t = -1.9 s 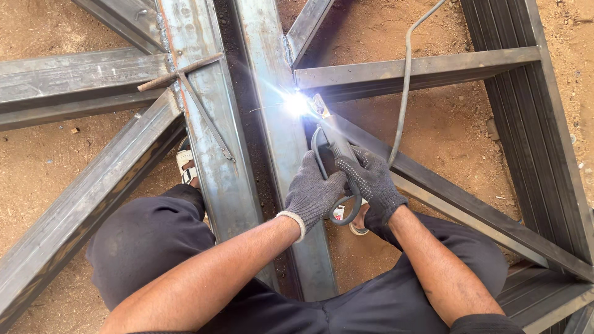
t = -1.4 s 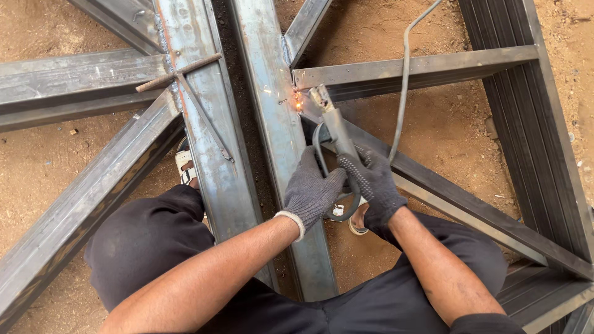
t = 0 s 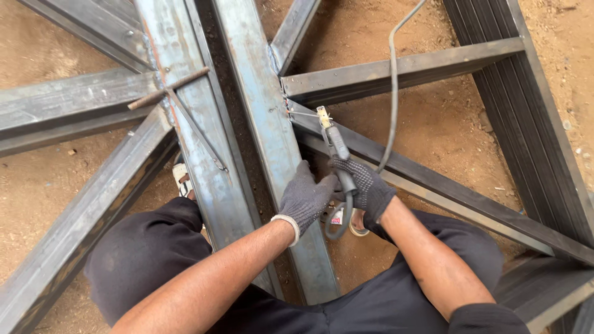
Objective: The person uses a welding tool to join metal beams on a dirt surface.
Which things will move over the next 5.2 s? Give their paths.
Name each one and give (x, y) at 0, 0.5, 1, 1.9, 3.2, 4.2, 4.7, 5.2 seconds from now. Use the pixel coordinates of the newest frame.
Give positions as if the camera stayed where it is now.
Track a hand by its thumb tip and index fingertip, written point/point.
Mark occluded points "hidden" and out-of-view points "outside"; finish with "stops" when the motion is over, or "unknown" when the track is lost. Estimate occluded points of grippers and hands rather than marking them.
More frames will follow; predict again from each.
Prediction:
welding electrode holder: (338, 147) (337, 139) (328, 141) stops
left hand: (335, 177)/(305, 166) (338, 175)/(324, 174) (331, 181)/(319, 181) (334, 181)/(321, 180) stops
right hand: (335, 160)/(329, 165) (330, 163)/(331, 157) (322, 171)/(334, 170) stops

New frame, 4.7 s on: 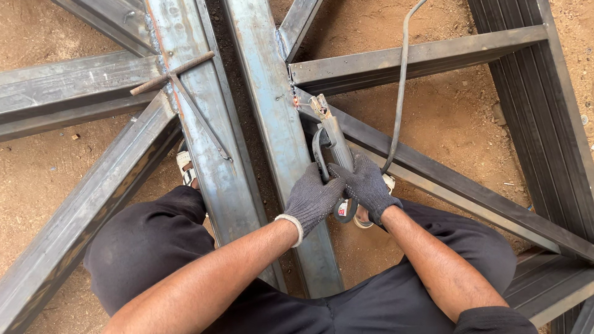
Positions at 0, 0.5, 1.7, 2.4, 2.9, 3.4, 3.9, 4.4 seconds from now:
left hand: (345, 178)/(329, 177) (340, 177)/(329, 176) (341, 174)/(328, 173) (341, 177)/(324, 178) (344, 177)/(331, 171) (338, 176)/(320, 168) (335, 174)/(324, 167) (327, 177)/(318, 171)
right hand: (329, 166)/(341, 163) (329, 166)/(340, 157) (332, 165)/(338, 162) (326, 167)/(340, 157) (331, 160)/(328, 163) (337, 157)/(335, 165) (333, 163)/(339, 157) (329, 165)/(340, 174)

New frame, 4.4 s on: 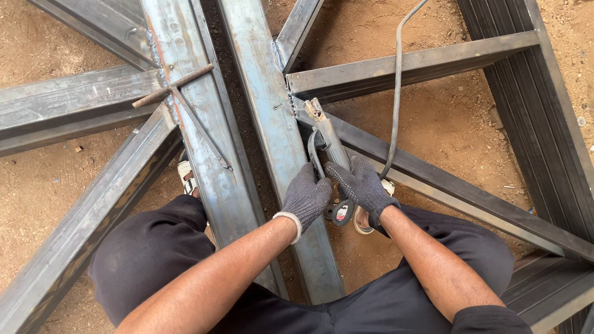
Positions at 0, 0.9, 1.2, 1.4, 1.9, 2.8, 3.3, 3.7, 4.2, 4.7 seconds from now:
welding electrode holder: (330, 139) (329, 138) (328, 139) (328, 140) (329, 139) (334, 127) (329, 130) stops
left hand: (325, 180)/(316, 175) (323, 179)/(315, 171) (322, 181)/(317, 175) (323, 181)/(317, 174) (324, 181)/(318, 174) (325, 170)/(317, 165) stops
right hand: (327, 169)/(338, 177) (326, 167)/(338, 167) (326, 168)/(338, 157) (325, 168)/(337, 161) (327, 168)/(339, 166) (328, 160)/(337, 165) (324, 161)/(338, 146) stops

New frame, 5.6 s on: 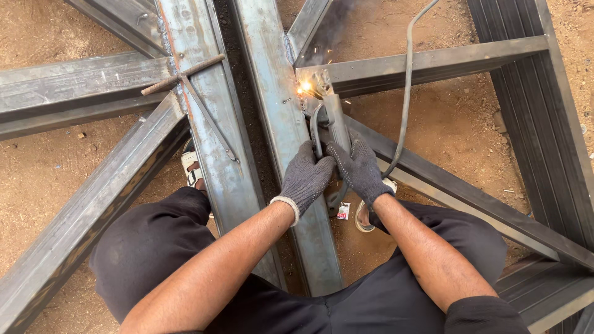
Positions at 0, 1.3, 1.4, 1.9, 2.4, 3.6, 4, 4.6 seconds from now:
right hand: (328, 145)/(341, 131) (325, 147)/(342, 137) (325, 148)/(340, 142) (324, 149)/(336, 151) (328, 148)/(337, 147) (325, 147)/(338, 139) stops

